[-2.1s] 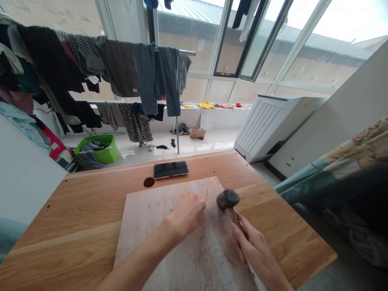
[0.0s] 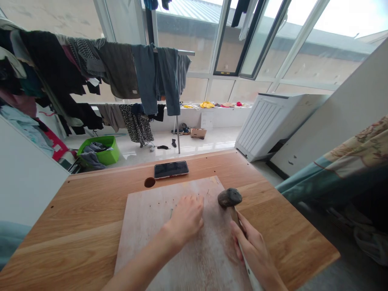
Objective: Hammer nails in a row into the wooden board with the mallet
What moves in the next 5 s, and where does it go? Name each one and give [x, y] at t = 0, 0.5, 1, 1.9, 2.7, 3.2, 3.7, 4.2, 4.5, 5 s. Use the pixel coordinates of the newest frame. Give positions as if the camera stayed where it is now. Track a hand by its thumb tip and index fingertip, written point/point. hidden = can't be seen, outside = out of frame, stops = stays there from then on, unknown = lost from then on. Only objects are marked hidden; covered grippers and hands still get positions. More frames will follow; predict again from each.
black-headed mallet: [235, 214] [234, 215] [234, 215] [215, 199] [224, 213] [227, 215] [223, 214] [215, 208] [208, 204] [203, 205]
left hand: [196, 216]/[201, 211] [195, 193]/[199, 193] [197, 193]/[200, 193] [198, 194]/[202, 188] [188, 214]/[192, 210] [187, 215]/[192, 216] [189, 194]/[189, 195] [190, 195]/[192, 190] [189, 195]/[192, 188] [188, 196]/[193, 186]
right hand: [231, 222]/[227, 211] [230, 220]/[227, 210] [229, 221]/[227, 211] [212, 205]/[208, 194] [221, 222]/[218, 208] [225, 222]/[220, 210] [221, 223]/[217, 210] [212, 216]/[209, 206] [205, 211]/[202, 199] [201, 211]/[198, 200]

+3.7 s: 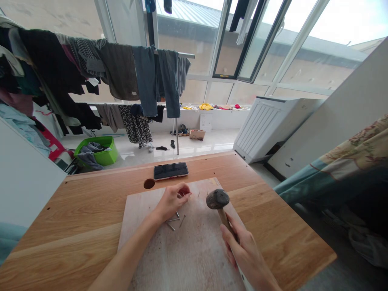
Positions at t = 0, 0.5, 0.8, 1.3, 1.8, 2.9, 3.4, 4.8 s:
black-headed mallet: [223, 216] [215, 210] [208, 206] [204, 207] [215, 215] [210, 213] [193, 206] [203, 211]
left hand: [189, 196]/[190, 196] [190, 197]/[192, 192] [189, 197]/[193, 189] [188, 198]/[193, 188] [183, 219]/[187, 216] [180, 199]/[183, 200] [179, 199]/[185, 191] [165, 219]/[174, 217]
right hand: [221, 224]/[217, 212] [212, 217]/[209, 208] [206, 213]/[203, 201] [202, 213]/[199, 202] [213, 223]/[209, 213] [207, 221]/[204, 211] [192, 214]/[188, 204] [201, 219]/[198, 209]

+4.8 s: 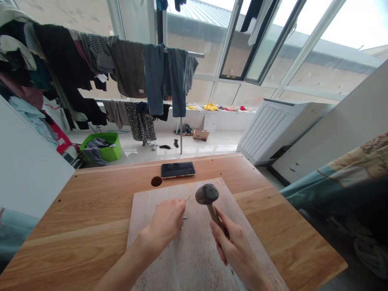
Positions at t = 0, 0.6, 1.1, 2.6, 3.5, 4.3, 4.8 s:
black-headed mallet: [212, 211] [214, 212] [210, 211] [213, 210] [209, 210] [190, 208] [187, 211]
steel nail: hidden [175, 227] [175, 227] hidden [172, 200] stops
left hand: [173, 217]/[182, 215] [178, 199]/[181, 200] [177, 201]/[180, 201] [185, 224]/[191, 222] [172, 199]/[174, 200] stops
right hand: [211, 219]/[206, 209] [213, 221]/[208, 211] [209, 220]/[204, 209] [211, 218]/[206, 207] [206, 219]/[202, 209] [187, 216]/[183, 205] [185, 220]/[179, 208]

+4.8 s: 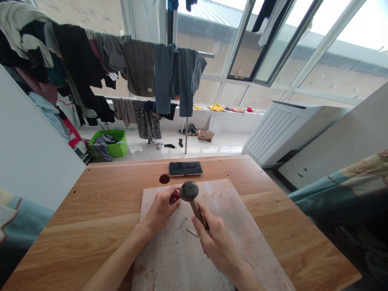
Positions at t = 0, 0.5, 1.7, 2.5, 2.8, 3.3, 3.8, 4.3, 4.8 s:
black-headed mallet: [196, 209] [202, 209] [205, 212] [186, 211] [190, 211] [213, 212] [211, 213] [208, 214] [183, 210]
steel nail: [182, 223] [182, 223] [174, 198] [171, 197] [174, 200] stops
steel nail: [192, 233] [192, 233] [192, 233] [192, 233] [192, 233] [177, 216] [163, 201] [165, 199] [165, 198]
left hand: [179, 200]/[184, 195] [180, 203]/[180, 196] [172, 199]/[177, 199] [169, 202]/[177, 194] [171, 201]/[174, 192] [194, 237]/[196, 240] [159, 203]/[164, 207] [163, 202]/[170, 200] [165, 202]/[168, 195]
right hand: [194, 217]/[188, 205] [201, 218]/[196, 207] [202, 220]/[198, 210] [184, 220]/[178, 209] [188, 220]/[183, 209] [211, 220]/[206, 210] [209, 222]/[204, 211] [205, 224]/[201, 211] [180, 219]/[175, 207]

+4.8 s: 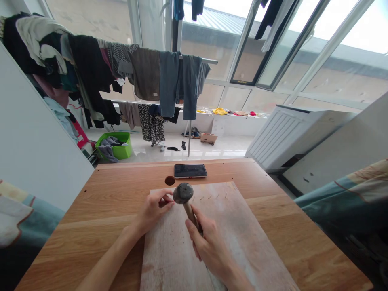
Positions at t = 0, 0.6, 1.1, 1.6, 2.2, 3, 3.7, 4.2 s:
black-headed mallet: [189, 211] [196, 216] [235, 235] [215, 238] stops
pale wooden board: [206, 241] [206, 241] [206, 241] [226, 242] [279, 246] [193, 243] stops
left hand: [172, 202]/[174, 196] [173, 204]/[174, 190] [162, 215]/[163, 203] unknown
right hand: [187, 219]/[182, 207] [195, 223]/[189, 216] [230, 237]/[227, 247] [287, 258]/[278, 242] [329, 240]/[329, 235] [250, 228]/[243, 223] [205, 194]/[199, 196] [189, 194]/[189, 194]

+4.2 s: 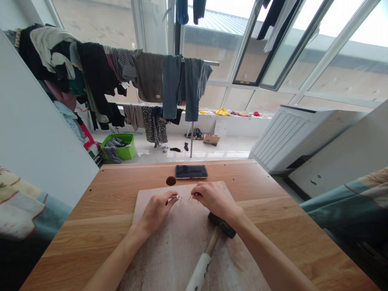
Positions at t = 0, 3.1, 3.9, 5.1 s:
black-headed mallet: [215, 239] [247, 235] [247, 236] [242, 211]
left hand: [177, 198]/[180, 197] [160, 231]/[178, 223] [221, 198]/[225, 199] [222, 200]/[226, 193]
right hand: [189, 195]/[189, 194] [242, 254]/[245, 249] [246, 249]/[239, 236] [242, 216]/[234, 213]

